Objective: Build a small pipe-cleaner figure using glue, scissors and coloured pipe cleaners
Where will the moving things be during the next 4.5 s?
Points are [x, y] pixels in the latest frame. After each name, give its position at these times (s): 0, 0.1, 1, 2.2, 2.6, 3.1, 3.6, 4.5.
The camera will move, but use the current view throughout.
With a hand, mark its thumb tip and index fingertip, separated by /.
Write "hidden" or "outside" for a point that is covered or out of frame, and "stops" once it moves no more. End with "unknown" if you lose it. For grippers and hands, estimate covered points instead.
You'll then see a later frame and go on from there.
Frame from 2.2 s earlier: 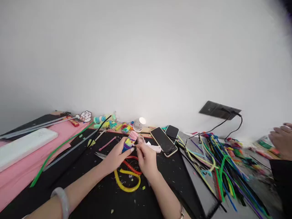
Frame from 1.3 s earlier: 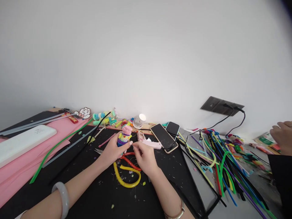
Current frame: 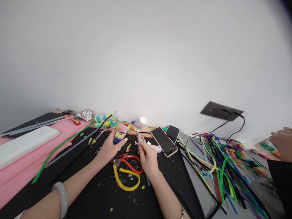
multicoloured pipe-cleaner figure: [120, 134] [118, 135] [126, 137] stops
short pale pink pipe-cleaner piece: [136, 143] [137, 143] [134, 148] [135, 150] [135, 147] [135, 148] [134, 150] hidden
left hand: [126, 140]/[124, 135] [123, 137]/[120, 131] [132, 147]/[131, 152] [131, 147]/[129, 153] [126, 140]/[124, 150] [128, 141]/[125, 149] [130, 147]/[130, 150] [131, 162]/[127, 159]
right hand: [140, 147]/[135, 146] [141, 146]/[136, 145] [137, 148]/[134, 154] [140, 146]/[140, 154] [142, 145]/[141, 152] [141, 145]/[141, 153] [140, 146]/[135, 144] [127, 160]/[134, 164]

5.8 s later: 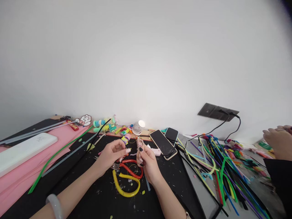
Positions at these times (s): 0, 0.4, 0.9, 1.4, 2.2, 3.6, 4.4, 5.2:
red and yellow handled scissors: [123, 173] [123, 173] [123, 173] [123, 173] [123, 173] [124, 167] [134, 158] [134, 160]
short pale pink pipe-cleaner piece: [133, 154] [134, 154] [133, 153] [132, 151] [134, 152] [99, 133] [112, 129] [120, 141]
left hand: [131, 150]/[124, 151] [123, 142]/[124, 142] [126, 146]/[129, 146] [130, 151]/[129, 157] [129, 151]/[129, 156] [97, 128]/[97, 130] [110, 134]/[112, 135] [122, 140]/[120, 146]
right hand: [140, 148]/[142, 156] [140, 152]/[136, 152] [140, 153]/[134, 153] [138, 153]/[133, 153] [140, 150]/[139, 157] [134, 174]/[135, 169] [132, 163]/[137, 155] [130, 162]/[137, 157]

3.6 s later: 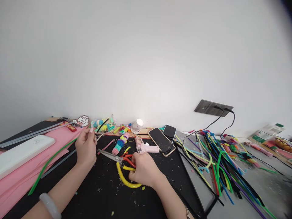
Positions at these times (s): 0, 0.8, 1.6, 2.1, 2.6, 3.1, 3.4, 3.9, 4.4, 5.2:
multicoloured pipe-cleaner figure: [120, 144] [120, 144] [120, 144] [120, 144] [120, 144] [120, 144] [120, 144] [120, 144] [119, 143] [117, 134]
red and yellow handled scissors: [123, 165] [133, 156] [133, 157] [134, 157] [127, 160] [122, 169] stops
short pale pink pipe-cleaner piece: [97, 133] [110, 129] [118, 140] [120, 139] [97, 129] [127, 145] [129, 152] hidden hidden hidden
left hand: [94, 128]/[95, 130] [108, 133]/[110, 134] [120, 139]/[118, 145] [121, 139]/[121, 142] [97, 128]/[99, 128] [124, 145]/[128, 147] [128, 150]/[129, 158] [124, 144]/[125, 147] [120, 147]/[120, 137] [121, 138]/[120, 131]
right hand: [133, 171]/[134, 166] [131, 161]/[136, 153] [129, 160]/[135, 155] [130, 158]/[136, 160] [130, 165]/[132, 156] [134, 153]/[131, 147] [134, 152]/[128, 150] [136, 150]/[130, 151] [136, 154]/[128, 156] [148, 148]/[147, 141]

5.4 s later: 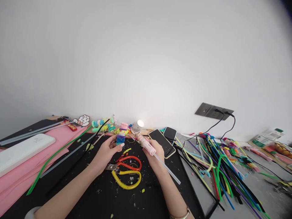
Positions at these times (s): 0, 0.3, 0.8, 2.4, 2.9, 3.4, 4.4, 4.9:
multicoloured pipe-cleaner figure: [121, 137] [125, 140] [124, 140] [124, 140] [124, 140] [125, 140] [115, 134] [120, 137]
pink hot glue gun: [147, 145] [143, 148] [142, 148] hidden [141, 149] [140, 148] [142, 150] [145, 149]
left hand: [124, 142]/[122, 135] [128, 146]/[124, 138] [128, 146]/[123, 138] [128, 146]/[123, 139] [128, 146]/[123, 139] [127, 146]/[123, 140] [119, 140]/[112, 134] [123, 143]/[118, 136]
right hand: [144, 148]/[144, 143] [139, 152]/[140, 152] [139, 151]/[139, 149] unknown

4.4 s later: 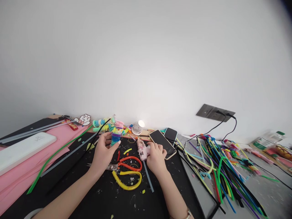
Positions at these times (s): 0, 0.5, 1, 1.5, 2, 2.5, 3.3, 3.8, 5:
multicoloured pipe-cleaner figure: [116, 134] [121, 138] [122, 138] [122, 138] [127, 141] [128, 142] [127, 142] [128, 142] [131, 146]
left hand: [120, 140]/[113, 133] [123, 143]/[119, 136] [125, 143]/[119, 136] [124, 144]/[120, 136] [129, 148]/[125, 141] [129, 149]/[125, 141] [129, 149]/[125, 141] [129, 149]/[126, 142] [131, 153]/[129, 144]
right hand: [152, 154]/[148, 145] [131, 153]/[128, 152] [130, 153]/[127, 152] [132, 150]/[131, 152] [140, 144]/[140, 145] [139, 145]/[142, 146] [139, 146]/[138, 143] [137, 148]/[139, 144] [141, 146]/[139, 151]

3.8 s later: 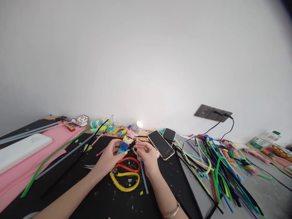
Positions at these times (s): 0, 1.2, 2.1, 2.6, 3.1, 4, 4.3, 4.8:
multicoloured pipe-cleaner figure: [125, 143] [129, 147] [131, 151] stops
left hand: [127, 150]/[123, 142] [129, 154]/[126, 145] [132, 159]/[129, 152] stops
right hand: [135, 149]/[137, 145] [139, 147]/[137, 152] [141, 147]/[138, 151] [140, 148]/[137, 152] [140, 148]/[137, 152] [140, 148]/[137, 151] [140, 148]/[137, 151] [138, 149]/[135, 151]

